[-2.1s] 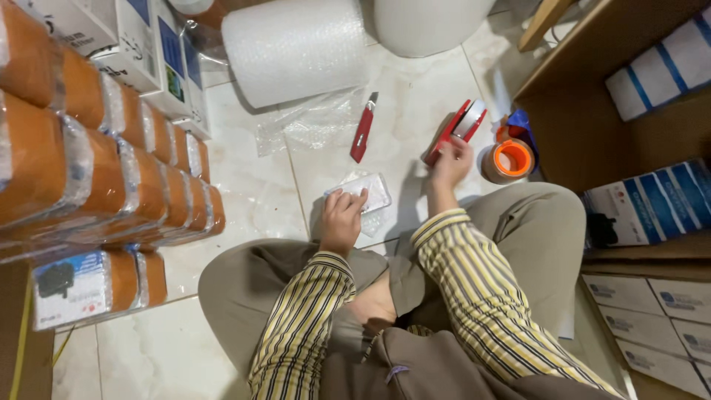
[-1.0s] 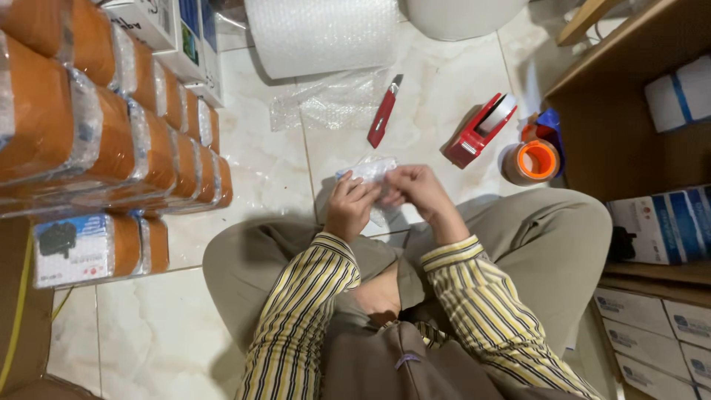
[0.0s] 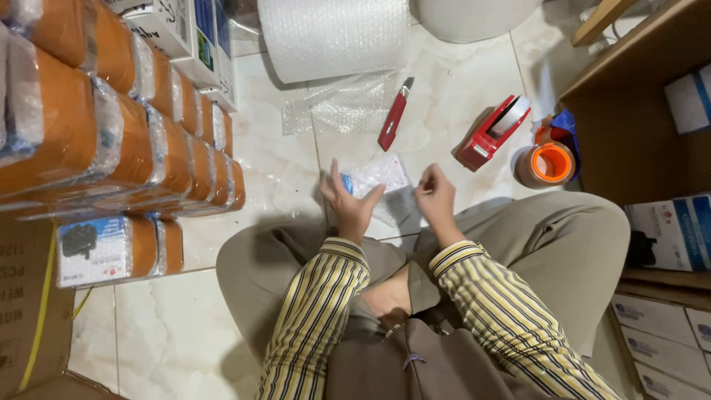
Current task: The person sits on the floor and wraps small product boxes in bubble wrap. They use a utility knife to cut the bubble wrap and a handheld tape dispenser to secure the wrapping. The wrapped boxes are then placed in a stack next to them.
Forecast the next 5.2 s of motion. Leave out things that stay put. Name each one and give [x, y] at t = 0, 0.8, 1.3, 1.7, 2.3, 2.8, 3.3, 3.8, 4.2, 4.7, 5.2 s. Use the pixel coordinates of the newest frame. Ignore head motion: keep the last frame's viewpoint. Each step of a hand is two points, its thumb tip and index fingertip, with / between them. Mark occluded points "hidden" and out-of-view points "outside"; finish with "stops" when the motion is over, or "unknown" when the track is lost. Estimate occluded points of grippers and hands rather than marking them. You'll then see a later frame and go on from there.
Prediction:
small blue and white pump box in bubble wrap: [373, 180] [388, 174] [373, 161] [374, 171] [381, 179] [375, 180] [378, 181] [383, 178] stops
left hand: [385, 187]/[337, 161] [389, 199]/[356, 155] [384, 182]/[373, 163] [382, 178]/[371, 173] [380, 167]/[379, 152] [371, 160]/[374, 148] [385, 174]/[387, 154] [384, 173]/[388, 173] [393, 186]/[386, 154] [391, 189]/[390, 179] [390, 189]/[393, 180]
right hand: [421, 183]/[425, 179] [431, 145]/[456, 106] [396, 168]/[401, 149] [392, 166]/[397, 172] [402, 162]/[408, 147] [387, 170]/[383, 156] [390, 173]/[385, 166] [394, 172]/[392, 151] [396, 173]/[394, 170] [484, 141]/[486, 146] [483, 144]/[483, 145]

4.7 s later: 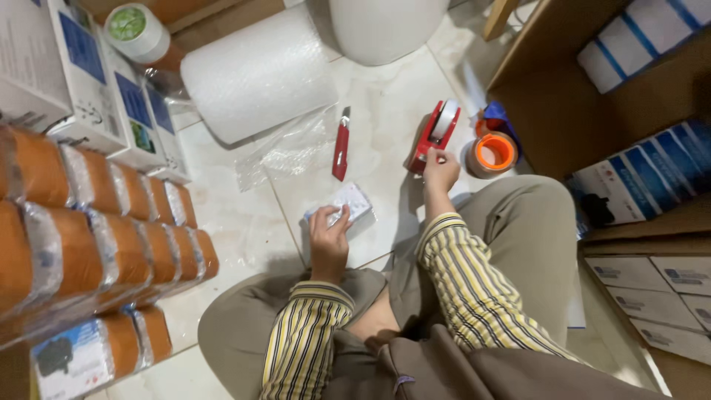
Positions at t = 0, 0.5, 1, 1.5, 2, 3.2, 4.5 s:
small blue and white pump box in bubble wrap: [342, 208] [346, 211] [344, 211] [336, 208] [342, 210] [355, 213] [300, 219]
blue and orange handheld dispenser with brown tape: [492, 147] [492, 147] [492, 147] [492, 147] [492, 147] [498, 134] [363, 221]
left hand: [351, 221]/[348, 212] [351, 222]/[351, 212] [350, 222]/[350, 212] [351, 220]/[353, 216] [359, 223]/[345, 226] [371, 232]/[353, 198] [283, 233]/[273, 196]
right hand: [431, 149]/[435, 152] [431, 151]/[431, 152] [429, 169]/[422, 174] [357, 192]/[355, 195] [351, 212]/[374, 222] [500, 128]/[521, 119] [379, 240]/[345, 214]

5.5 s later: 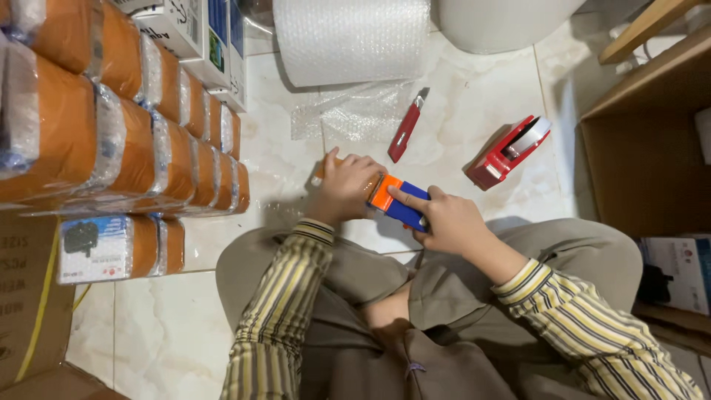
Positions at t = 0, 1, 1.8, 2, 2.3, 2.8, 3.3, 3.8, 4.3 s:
small blue and white pump box in bubble wrap: [351, 183] [367, 185] [363, 185] [365, 187] [361, 198] [382, 195] [377, 204] [153, 281] [49, 268]
blue and orange handheld dispenser with brown tape: [404, 203] [426, 212] [463, 209] [569, 155] [577, 169] [542, 176] stops
left hand: [373, 213]/[383, 174] [357, 205]/[362, 165] [394, 203]/[378, 168] [395, 197]/[378, 173] [396, 208]/[345, 164] [396, 241]/[358, 183] [364, 274]/[292, 226] [167, 306]/[143, 319] [41, 284]/[36, 297]
right hand: [415, 231]/[394, 190] [439, 241]/[414, 196] [460, 225]/[456, 177] [575, 159]/[592, 113] [581, 166]/[584, 165] [538, 118]/[554, 101] [421, 202]/[414, 170] [339, 344]/[317, 289] [334, 338]/[309, 304]

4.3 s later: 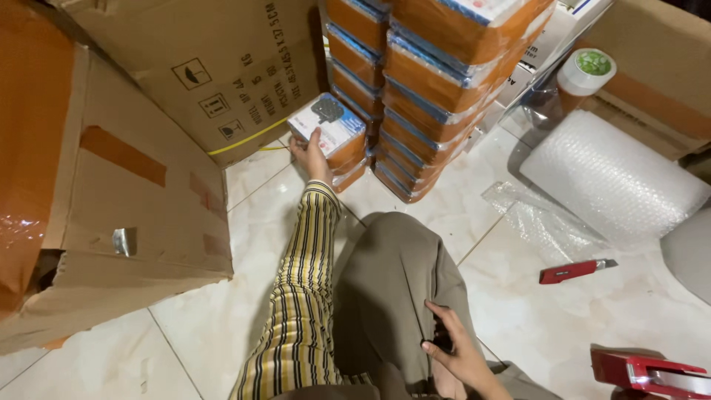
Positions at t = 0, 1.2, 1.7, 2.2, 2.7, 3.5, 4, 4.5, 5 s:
blue and white Yamano water pump box: hidden hidden hidden hidden hidden outside outside outside [602, 262]
red utility knife: [575, 270] [581, 278] [634, 327] [622, 327] stops
small roll of bubble wrap: [611, 181] [611, 181] [584, 204] [607, 181] [625, 163] stops
sheet of bubble wrap: [541, 222] [543, 232] [521, 271] [524, 276] [542, 276] [565, 279] [576, 287] [559, 269] [559, 269]
left hand: [318, 130]/[296, 133] [532, 268]/[553, 246] [506, 294]/[524, 285] [490, 318]/[506, 308] [490, 330]/[508, 315] [496, 343]/[503, 323] [518, 357]/[513, 331] [601, 384]/[652, 319] [553, 282]/[548, 239]
right hand: [423, 341]/[426, 302] [548, 291]/[561, 288] [596, 300]/[612, 293] [576, 259]/[610, 219] outside outside outside outside/[674, 398] [558, 292]/[591, 283]

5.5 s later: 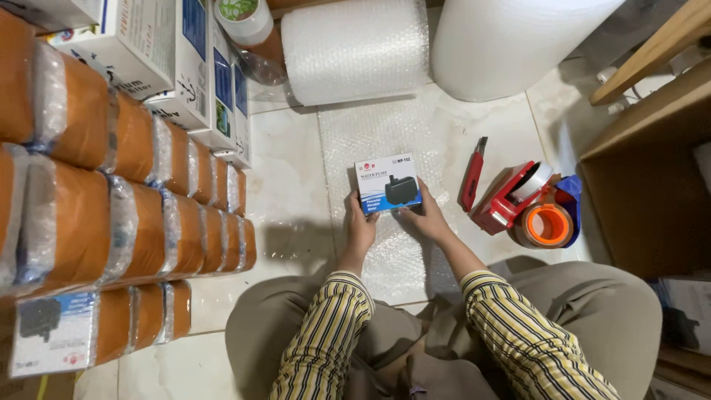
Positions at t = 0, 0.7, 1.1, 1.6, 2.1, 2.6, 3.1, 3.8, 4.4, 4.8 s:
blue and white Yamano water pump box: [388, 183] [388, 181] [390, 200] [390, 200] [390, 200] [390, 200] [390, 200] [393, 244] stops
small roll of bubble wrap: [355, 50] [355, 50] [355, 50] [355, 50] [355, 50] [363, 106] [360, 117] stops
sheet of bubble wrap: [380, 211] [380, 211] [380, 211] [386, 221] [394, 245] [394, 242] [387, 233] [387, 254] [387, 253] [387, 222]
left hand: [379, 213]/[359, 190] [378, 210]/[358, 188] [394, 247]/[383, 230] [396, 265]/[385, 248] [391, 287]/[391, 296] [386, 234]/[382, 235] [386, 230]/[383, 228] [415, 358]/[412, 351] [415, 357]/[412, 350] [393, 251]/[390, 253]
right hand: [398, 210]/[413, 173] [399, 208]/[414, 171] [429, 217]/[444, 187] [405, 259]/[397, 237] [416, 289]/[415, 283] [411, 226]/[413, 222] [406, 224]/[410, 221] [406, 274]/[366, 225] [403, 274]/[367, 222] [417, 256]/[420, 250]

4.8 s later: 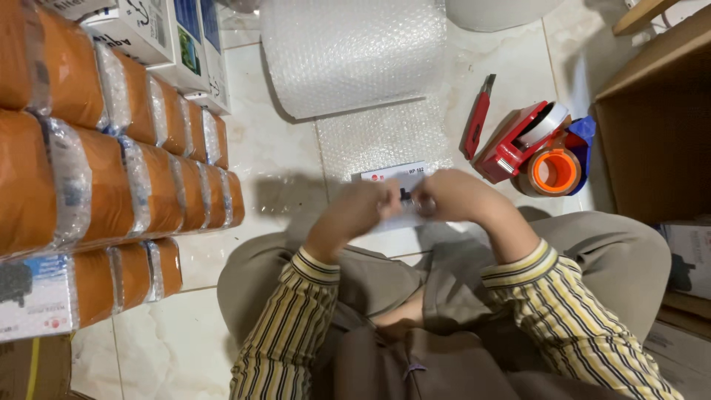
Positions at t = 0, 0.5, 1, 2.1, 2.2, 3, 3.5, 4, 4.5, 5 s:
red utility knife: [479, 118] [479, 118] [479, 118] [372, 156] [370, 156] [492, 128] [477, 118] [473, 136] stops
sheet of bubble wrap: [389, 183] [391, 188] [396, 191] [385, 194] [383, 195] [401, 196] [410, 205] [393, 225] stops
left hand: [394, 214]/[390, 215] [378, 165]/[379, 164] [381, 168]/[380, 171] [384, 176]/[346, 129] [382, 176]/[356, 136] [387, 176]/[353, 145] [406, 191]/[395, 177] [429, 309]/[427, 301] [427, 317]/[425, 306] [427, 317]/[424, 308]
right hand: [420, 217]/[422, 210] [409, 169]/[407, 159] [414, 164]/[410, 160] [377, 169]/[357, 154] [377, 163]/[359, 157] [520, 126]/[511, 127] [467, 135]/[468, 122] [398, 240]/[365, 186] [395, 232]/[364, 177] [400, 232]/[364, 176]

